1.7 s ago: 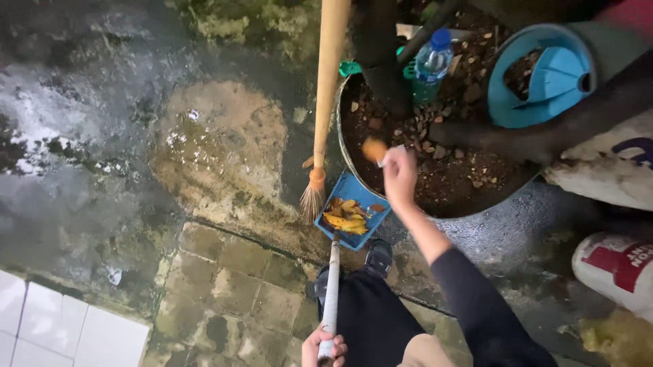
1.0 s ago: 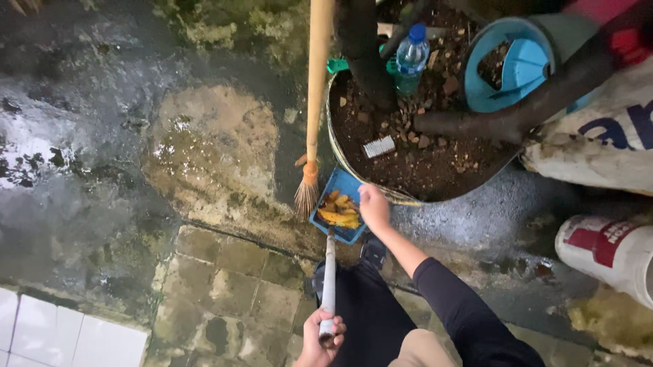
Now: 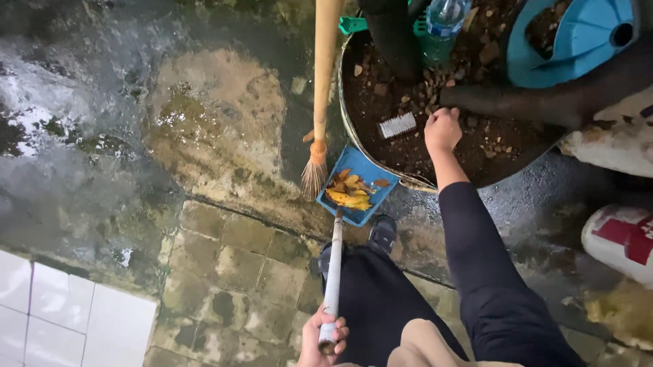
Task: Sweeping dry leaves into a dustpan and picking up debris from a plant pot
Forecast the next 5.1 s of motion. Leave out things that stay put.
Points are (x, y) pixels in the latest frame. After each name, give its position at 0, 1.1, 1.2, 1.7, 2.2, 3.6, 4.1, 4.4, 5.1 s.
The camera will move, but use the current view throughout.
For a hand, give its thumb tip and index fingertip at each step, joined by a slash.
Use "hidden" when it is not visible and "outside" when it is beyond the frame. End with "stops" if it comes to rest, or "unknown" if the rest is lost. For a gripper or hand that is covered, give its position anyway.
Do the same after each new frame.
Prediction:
blue long-handled dustpan: (354, 191) (353, 191) (354, 191) (356, 186) (358, 193) (341, 244) (339, 358) outside (379, 366)
stick broom with wooden handle: (322, 90) (322, 90) (322, 90) (322, 90) (322, 90) (305, 187) (344, 336) outside outside
small scrub brush with white bristles: (397, 125) (393, 128) (395, 126) (426, 83) (413, 101) stops
left hand: (334, 319)/(330, 306) (333, 317)/(330, 310) (334, 318)/(331, 309) (337, 314)/(333, 305) (331, 310)/(334, 313) (314, 290)/(311, 294) outside outside outside/(340, 363)
right hand: (432, 113)/(434, 118) (409, 135)/(394, 114) (408, 130)/(398, 116) (431, 100)/(440, 74) (403, 236)/(397, 222) (328, 115)/(304, 135) (337, 334)/(345, 328) outside outside

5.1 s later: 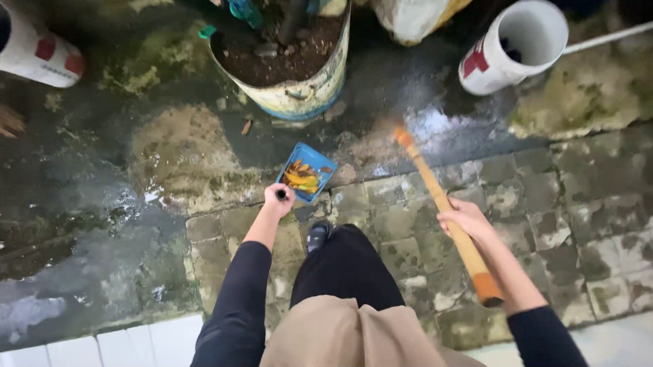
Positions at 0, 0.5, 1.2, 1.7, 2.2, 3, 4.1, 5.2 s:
blue long-handled dustpan: (306, 174) (315, 164) (303, 148) (293, 141) (289, 149) (226, 168) (181, 148) (63, 204)
stick broom with wooden handle: (439, 199) (383, 219) (394, 192) (334, 207) (339, 214) (339, 221) (243, 171) (197, 152)
left hand: (286, 184)/(283, 186) (294, 156)/(294, 156) (286, 141)/(284, 142) (293, 151)/(295, 150) (285, 162)/(282, 163) (194, 190)/(192, 192) (166, 157)/(163, 157) (75, 256)/(83, 248)
right hand: (437, 216)/(436, 208) (385, 245)/(388, 227) (393, 230)/(403, 215) (359, 249)/(359, 275) (355, 266)/(358, 244) (361, 267)/(367, 250) (265, 221)/(262, 199) (241, 180)/(249, 169)

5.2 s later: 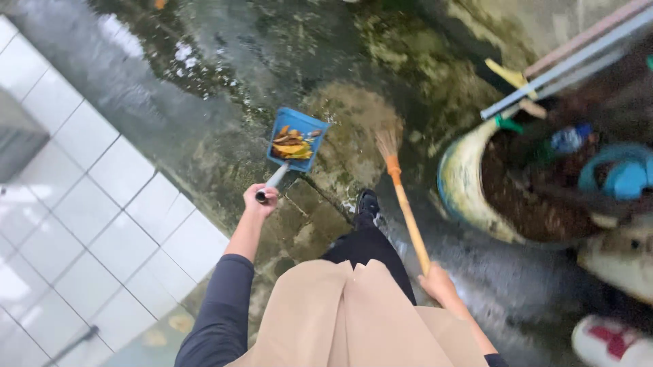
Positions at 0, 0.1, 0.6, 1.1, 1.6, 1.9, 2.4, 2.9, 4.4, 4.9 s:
blue long-handled dustpan: (296, 142) (279, 137) (230, 126) (179, 88) (140, 4) outside outside outside outside outside
stick broom with wooden handle: (405, 209) (401, 193) (376, 123) (313, 64) outside outside outside outside outside outside
left hand: (263, 185)/(270, 183) (252, 181)/(256, 181) (211, 167)/(212, 175) (168, 127)/(168, 133) (129, 37)/(130, 46) outside outside outside outside outside
right hand: (419, 277)/(428, 272) (425, 257)/(430, 255) (422, 170)/(426, 163) (358, 100)/(363, 96) (303, 12)/(308, 12) outside outside outside outside outside

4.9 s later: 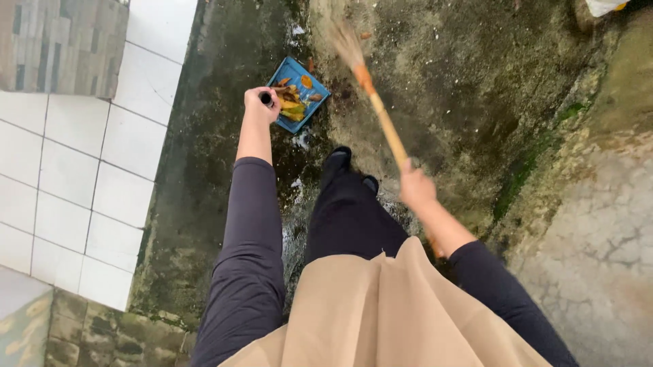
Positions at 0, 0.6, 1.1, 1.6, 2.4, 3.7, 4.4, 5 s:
blue long-handled dustpan: (296, 96) (290, 82) (278, 81) (271, 87) (314, 46) (364, 42) outside outside
stick broom with wooden handle: (392, 138) (373, 123) (366, 115) (338, 137) (443, 106) (450, 95) (553, 98) (608, 43)
left hand: (270, 91)/(266, 94) (258, 80)/(255, 82) (242, 85)/(237, 88) (245, 84)/(242, 86) (311, 50)/(306, 52) (351, 47)/(346, 52) outside outside
right hand: (403, 191)/(410, 161) (401, 196)/(401, 170) (402, 192)/(401, 167) (376, 212)/(383, 188) (447, 171)/(459, 147) (506, 167)/(497, 145) (538, 175)/(546, 157) (574, 74)/(584, 79)

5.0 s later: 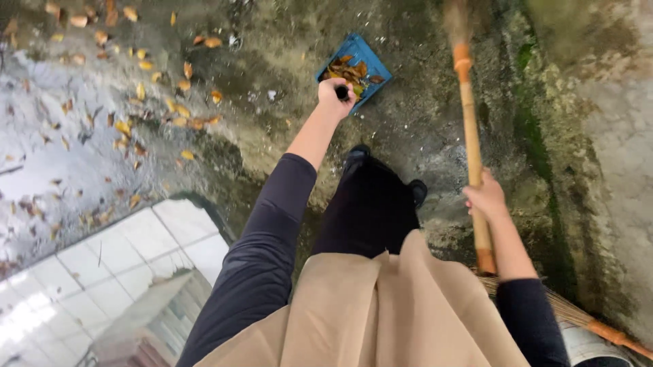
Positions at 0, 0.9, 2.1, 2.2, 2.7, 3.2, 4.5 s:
blue long-handled dustpan: (353, 73) (359, 58) (354, 67) (352, 68) (352, 52) outside outside
stick broom with wooden handle: (471, 138) (419, 145) (404, 158) (406, 160) (507, 195) (651, 29) outside
left hand: (344, 81)/(341, 86) (359, 53)/(353, 57) (344, 61)/(340, 64) (340, 62)/(337, 64) (306, 52)/(305, 53) outside outside
right hand: (465, 190)/(480, 168) (429, 210)/(436, 187) (408, 233)/(424, 213) (414, 249)/(429, 227) (512, 219)/(504, 216) outside/(633, 18) outside

